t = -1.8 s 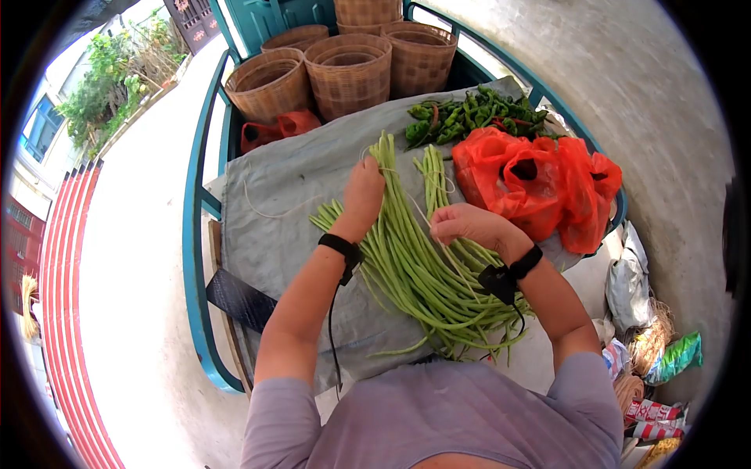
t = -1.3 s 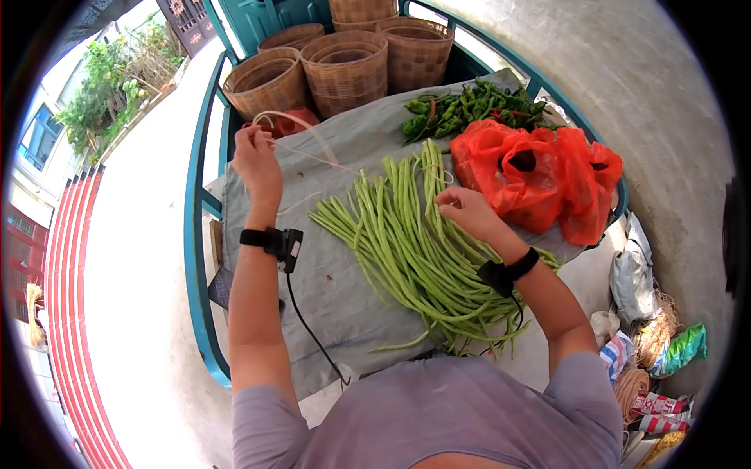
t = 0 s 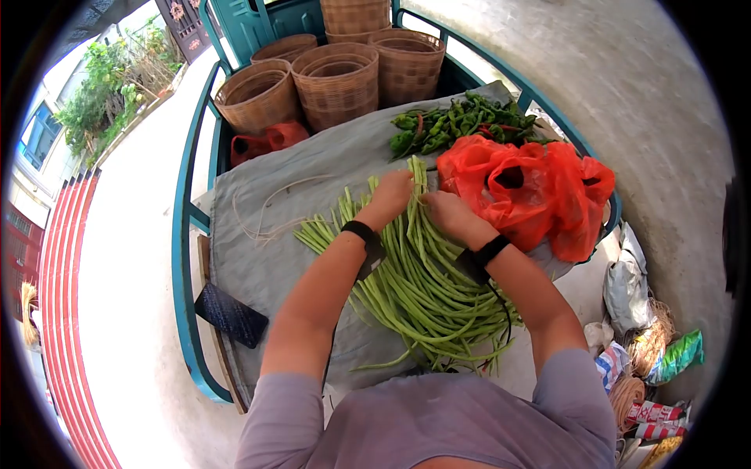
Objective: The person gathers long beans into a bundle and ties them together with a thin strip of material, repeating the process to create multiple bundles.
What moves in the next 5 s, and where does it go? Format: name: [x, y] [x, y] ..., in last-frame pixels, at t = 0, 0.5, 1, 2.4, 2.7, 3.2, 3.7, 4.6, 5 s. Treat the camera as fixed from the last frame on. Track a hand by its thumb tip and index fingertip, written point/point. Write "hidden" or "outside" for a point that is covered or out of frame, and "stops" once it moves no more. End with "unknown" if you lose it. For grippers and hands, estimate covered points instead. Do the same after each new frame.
thin pale tying strip: [422, 191] [427, 196] [418, 188] [413, 163] [408, 169] [373, 168] [241, 118] hidden hidden
left hand: [409, 183]/[413, 176] [410, 194]/[408, 189] [404, 192]/[409, 186] [378, 87]/[386, 92] [389, 101]/[408, 111] [371, 185]/[375, 169] [184, 186]/[167, 174] [424, 364]/[420, 351] [444, 382]/[444, 351]
right hand: [432, 212]/[427, 200] [439, 191]/[436, 184] [425, 209]/[428, 205] [426, 187]/[427, 173] [421, 179]/[420, 178] [399, 164]/[384, 175] [414, 342]/[404, 324] [489, 322]/[500, 311] [466, 347]/[469, 331]

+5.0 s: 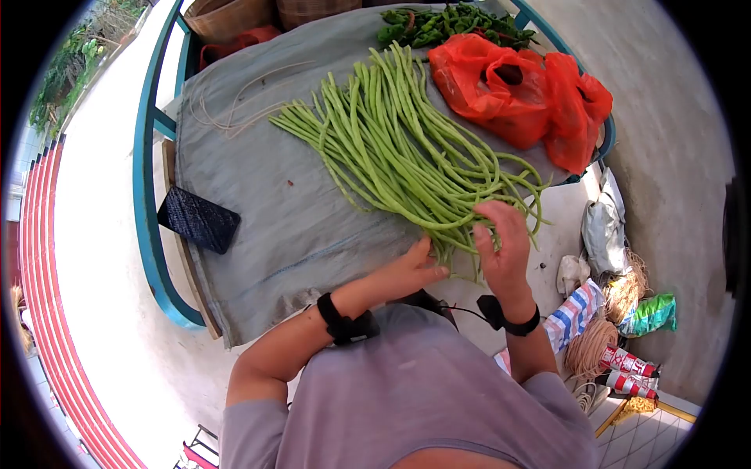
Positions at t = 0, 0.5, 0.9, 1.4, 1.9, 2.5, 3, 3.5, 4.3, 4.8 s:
large pile of long green beans: [411, 152] [401, 144] [382, 143] stops
small bundle of long green beans: hidden hidden hidden [292, 234] [300, 236] [300, 234] [294, 239] [306, 248] [313, 238] [301, 247]
left hand: [450, 275]/[445, 241] [343, 251]/[357, 235] [296, 219]/[305, 211] [274, 205]/[290, 201] [277, 204]/[299, 191] [269, 206]/[301, 193] [264, 212]/[290, 200] [272, 215]/[296, 201] [285, 212]/[309, 195] [267, 219]/[290, 197]
right hand: [478, 228]/[481, 208] [433, 242]/[438, 225] [344, 189]/[353, 173] [347, 287]/[342, 268] [374, 186]/[378, 168] [365, 257]/[360, 245] [378, 276]/[372, 265] [387, 200]/[384, 185] [327, 114]/[354, 80] [317, 210]/[303, 193]

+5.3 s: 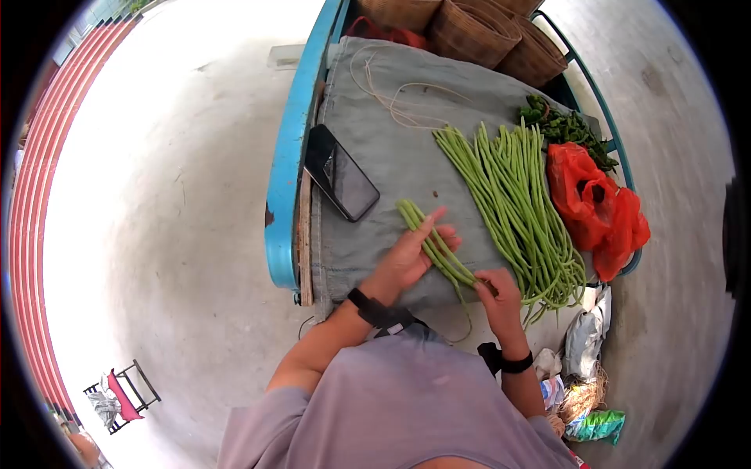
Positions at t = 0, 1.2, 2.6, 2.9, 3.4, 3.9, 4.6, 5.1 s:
thin pale tying strip: [414, 83] [414, 83] [414, 83] [414, 83] [414, 83] [374, 147] stops
left hand: [428, 217]/[444, 212] [425, 214]/[439, 205] [419, 213]/[432, 220] [422, 213]/[432, 221] [421, 215]/[435, 218] [423, 214]/[438, 207] [426, 215]/[442, 211] [414, 212]/[425, 221]
right hand: [478, 286]/[479, 276] [481, 212]/[487, 203] [550, 274]/[556, 273] [480, 209]/[486, 198] [481, 201]/[487, 189] [463, 262]/[461, 251] [457, 257]/[457, 249] [491, 280]/[504, 267]

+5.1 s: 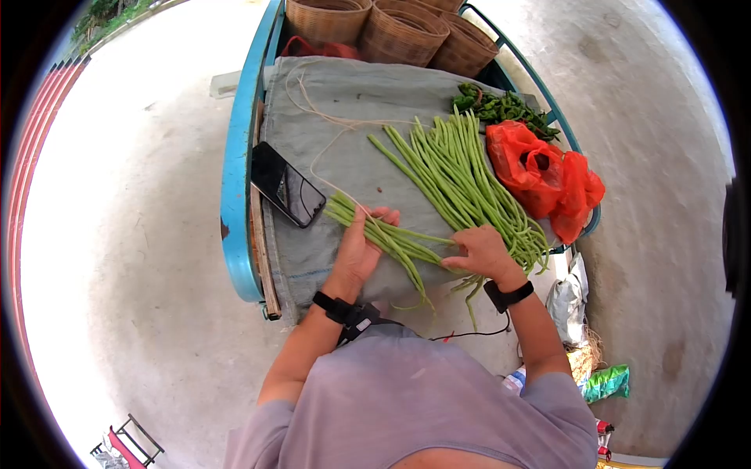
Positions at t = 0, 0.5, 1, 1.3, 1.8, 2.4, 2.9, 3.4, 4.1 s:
thin pale tying strip: [315, 162] [323, 161] [357, 121] [354, 73] [341, 89] stops
small bundle of long green beans: [387, 238] [390, 240] [387, 237] [389, 241] [388, 239] [392, 240] [400, 245] [418, 242] [381, 239]
left hand: [359, 207]/[371, 214] [369, 210]/[380, 219] [368, 208]/[382, 214] [368, 208]/[378, 216] [368, 207]/[382, 203] [367, 206]/[380, 206] [364, 206]/[377, 210] [356, 204]/[370, 207] [351, 206]/[362, 207]
right hand: [447, 258]/[457, 244] [490, 224]/[497, 218] [392, 151]/[399, 152] [362, 134]/[366, 125] [425, 195]/[429, 190] [432, 256]/[435, 248] [501, 255]/[502, 242] [553, 272]/[573, 255] [459, 203]/[461, 194]

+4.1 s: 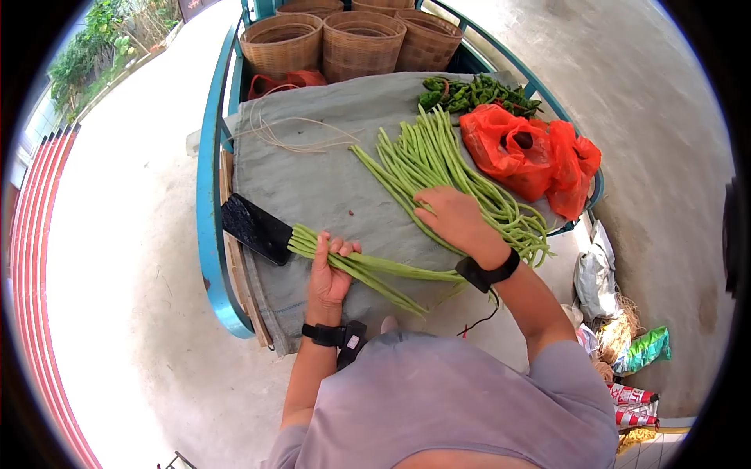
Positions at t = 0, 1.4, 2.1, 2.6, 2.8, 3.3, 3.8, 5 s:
thin pale tying strip: [305, 120] [305, 120] [305, 120] [305, 120] [305, 120] [305, 120] [305, 119] [377, 232]
small bundle of long green beans: [352, 264] [352, 258] [352, 259] [357, 267] [360, 270] [360, 270] [361, 271] [379, 282]
single long green bean: hidden [391, 242] [385, 241] [400, 229] [480, 195] [595, 164] [388, 177] [411, 190]
left hand: [317, 238]/[328, 237] [332, 238]/[344, 227] [332, 240]/[338, 234] [335, 239]/[334, 236] [333, 237]/[335, 237] [333, 237]/[338, 239] [335, 238]/[339, 244] [382, 253]/[362, 218]
right hand: [422, 212]/[424, 202] [377, 258]/[376, 252] [358, 252]/[356, 241] [380, 241]/[375, 225] [512, 148]/[493, 127] [627, 66]/[640, 44] [350, 155]/[349, 137] [445, 255]/[437, 249]

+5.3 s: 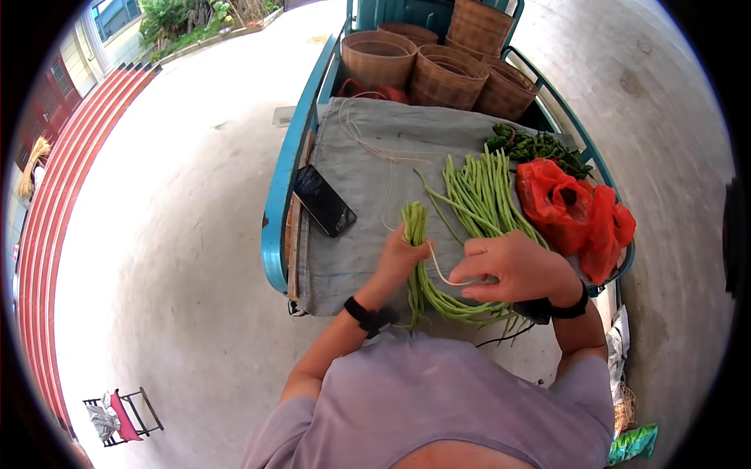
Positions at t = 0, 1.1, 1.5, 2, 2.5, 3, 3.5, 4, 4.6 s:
thin pale tying strip: [431, 246] [422, 236] [421, 247] [411, 244] [421, 254] [419, 253] [423, 261] [419, 266] [407, 254]
left hand: [431, 248]/[426, 233] [413, 223]/[421, 231] [415, 226]/[430, 224] [403, 221]/[413, 219] [419, 229]/[431, 230] [411, 226]/[417, 219] [420, 232]/[420, 223] [414, 233]/[418, 229] [387, 229]/[407, 227]
right hand: [470, 290]/[463, 283] [453, 261]/[448, 262] [434, 253]/[432, 246] [437, 233]/[433, 233] [428, 221]/[421, 231] [434, 224]/[428, 222] [433, 237]/[428, 236] [426, 243]/[424, 246] [453, 237]/[450, 248]

